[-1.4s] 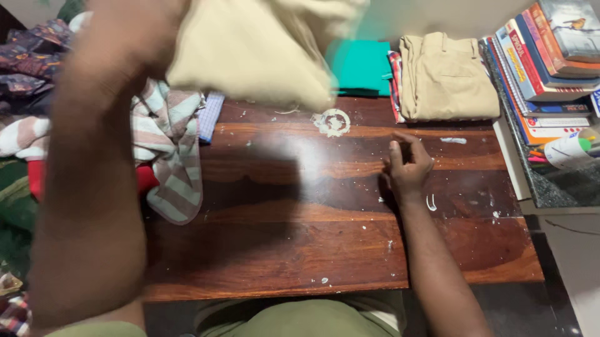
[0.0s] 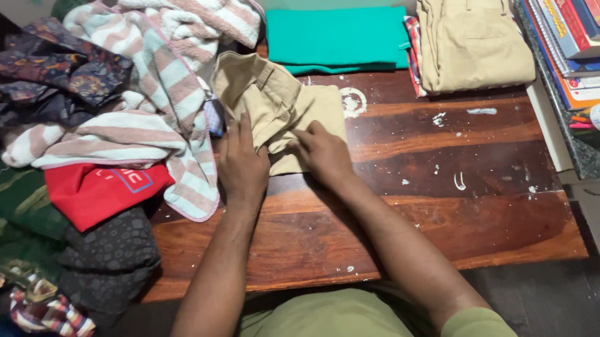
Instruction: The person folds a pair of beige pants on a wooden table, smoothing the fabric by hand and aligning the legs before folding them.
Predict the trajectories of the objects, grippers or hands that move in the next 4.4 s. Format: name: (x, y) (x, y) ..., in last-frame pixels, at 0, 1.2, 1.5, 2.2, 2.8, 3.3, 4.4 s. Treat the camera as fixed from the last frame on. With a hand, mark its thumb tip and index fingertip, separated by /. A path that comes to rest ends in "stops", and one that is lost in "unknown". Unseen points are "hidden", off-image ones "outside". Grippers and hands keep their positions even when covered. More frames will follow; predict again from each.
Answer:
beige pants: (277, 114) (327, 190) (326, 208) (361, 219) (350, 165) (342, 173) (342, 189)
left hand: (261, 150)/(239, 114) (186, 190)/(185, 188) (213, 229)/(187, 212) (229, 147)/(240, 126) (250, 135)/(246, 112) (219, 201)/(198, 193) (191, 215)/(178, 220)
right hand: (290, 145)/(293, 131) (495, 199)/(505, 181) (504, 200)/(499, 180) outside (492, 132)/(507, 118) (522, 212)/(534, 210) (519, 213)/(538, 213)

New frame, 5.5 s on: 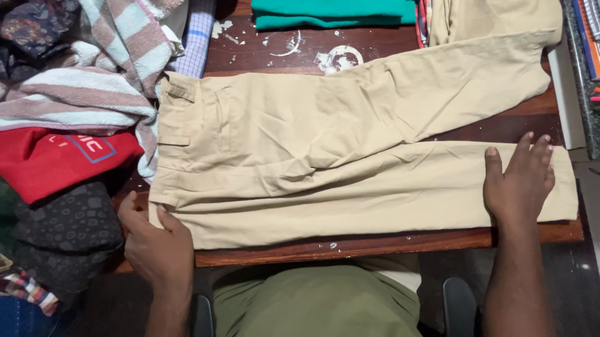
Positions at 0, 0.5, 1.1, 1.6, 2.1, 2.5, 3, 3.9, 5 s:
beige pants: (323, 164) (323, 165) (319, 159) (319, 154) (323, 158) (334, 170) (310, 271) (292, 181) (279, 198)
left hand: (160, 209)/(127, 192) (301, 188)/(295, 147) (281, 142)/(277, 130) (266, 162)/(264, 136) (199, 250)/(194, 221) (172, 279)/(170, 252) (66, 230)/(73, 218) (174, 272)/(139, 281) (167, 222)/(139, 211)
right hand: (488, 151)/(530, 133) (489, 153)/(534, 135) (484, 157)/(526, 139) (488, 160)/(539, 141) (524, 229)/(536, 212) (594, 235)/(598, 239) outside (488, 200)/(487, 173) (513, 168)/(523, 153)

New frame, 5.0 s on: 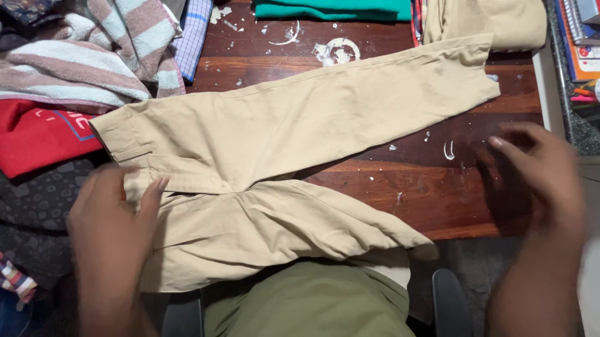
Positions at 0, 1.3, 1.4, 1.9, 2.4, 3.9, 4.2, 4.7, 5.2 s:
beige pants: (277, 168) (277, 185) (278, 184) (280, 181) (280, 178) (271, 177) (274, 172) (276, 177) (280, 177)
left hand: (162, 187)/(133, 175) (147, 132)/(121, 98) (148, 130)/(126, 99) (135, 124)/(118, 100) (129, 118)/(122, 104) (257, 147)/(250, 105) (266, 171)/(260, 114) (269, 177)/(263, 115) (272, 149)/(266, 116)
right hand: (498, 147)/(506, 135) (496, 125)/(512, 122) (491, 121)/(506, 116) (514, 118)/(523, 105) (499, 107)/(502, 107) (473, 120)/(496, 98) (313, 148)/(313, 115) (396, 125)/(425, 92) (325, 138)/(328, 109)

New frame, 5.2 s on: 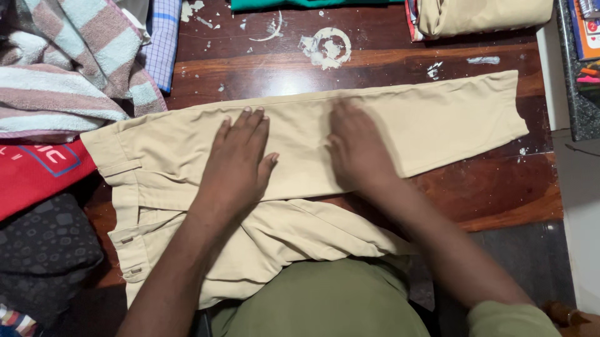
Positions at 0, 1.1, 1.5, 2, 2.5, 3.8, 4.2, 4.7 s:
beige pants: (286, 187) (297, 183) (303, 189) (302, 191) (273, 194) (307, 196) (291, 191) (290, 192)
left hand: (275, 158)/(265, 120) (292, 155)/(271, 125) (300, 148)/(279, 112) (301, 155)/(274, 115) (350, 141)/(322, 99) (336, 147)/(295, 103) (247, 136)/(203, 102) (234, 134)/(210, 97)
right hand: (332, 140)/(334, 107) (453, 103)/(488, 71) (303, 145)/(303, 105) (462, 103)/(489, 69) (464, 104)/(489, 72) (461, 102)/(502, 66) (461, 102)/(501, 66) (256, 173)/(247, 132)

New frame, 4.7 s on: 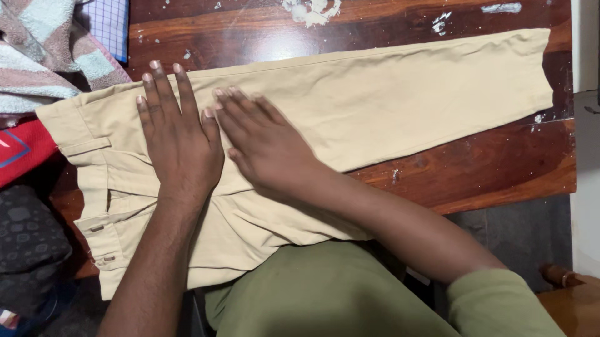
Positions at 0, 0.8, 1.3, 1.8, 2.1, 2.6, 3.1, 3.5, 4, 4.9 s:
beige pants: (272, 173) (273, 168) (275, 164) (274, 150) (284, 123) (280, 129) (298, 124) (300, 121) (295, 128) (294, 130)
left hand: (206, 109)/(175, 66) (214, 109)/(180, 62) (213, 108)/(179, 61) (226, 89)/(185, 45) (243, 58)/(204, 24) (132, 113)/(95, 91) (132, 104)/(107, 122) (125, 99)/(109, 119) (195, 101)/(175, 64) (192, 95)/(170, 53)
right hand: (233, 153)/(220, 107) (358, 98)/(391, 45) (463, 70)/(511, 26) (488, 55)/(538, 14) (523, 27)/(531, 8) (525, 31)/(528, 22) (187, 134)/(168, 78) (206, 103)/(184, 70) (204, 106)/(185, 70) (208, 98)/(236, 30)

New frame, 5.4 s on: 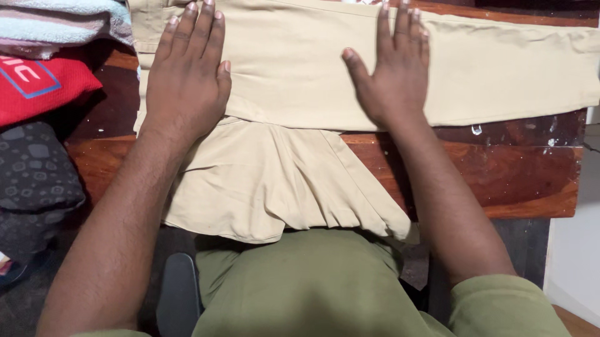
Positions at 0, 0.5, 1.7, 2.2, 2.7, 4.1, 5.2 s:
beige pants: (314, 112) (313, 111) (329, 126) (333, 127) (339, 136) (341, 135) (333, 139)
left hand: (226, 63)/(215, 15) (226, 65)/(215, 16) (194, 153)/(165, 132) (194, 147)/(160, 124) (189, 148)/(156, 128) (180, 142)/(111, 117) (160, 116)/(154, 106)
right hand: (345, 52)/(389, 5) (465, 52)/(526, 25) (401, 243)/(429, 240) (510, 235)/(503, 243) (566, 136)/(588, 121) (581, 195)/(593, 186) (595, 200)/(594, 195)

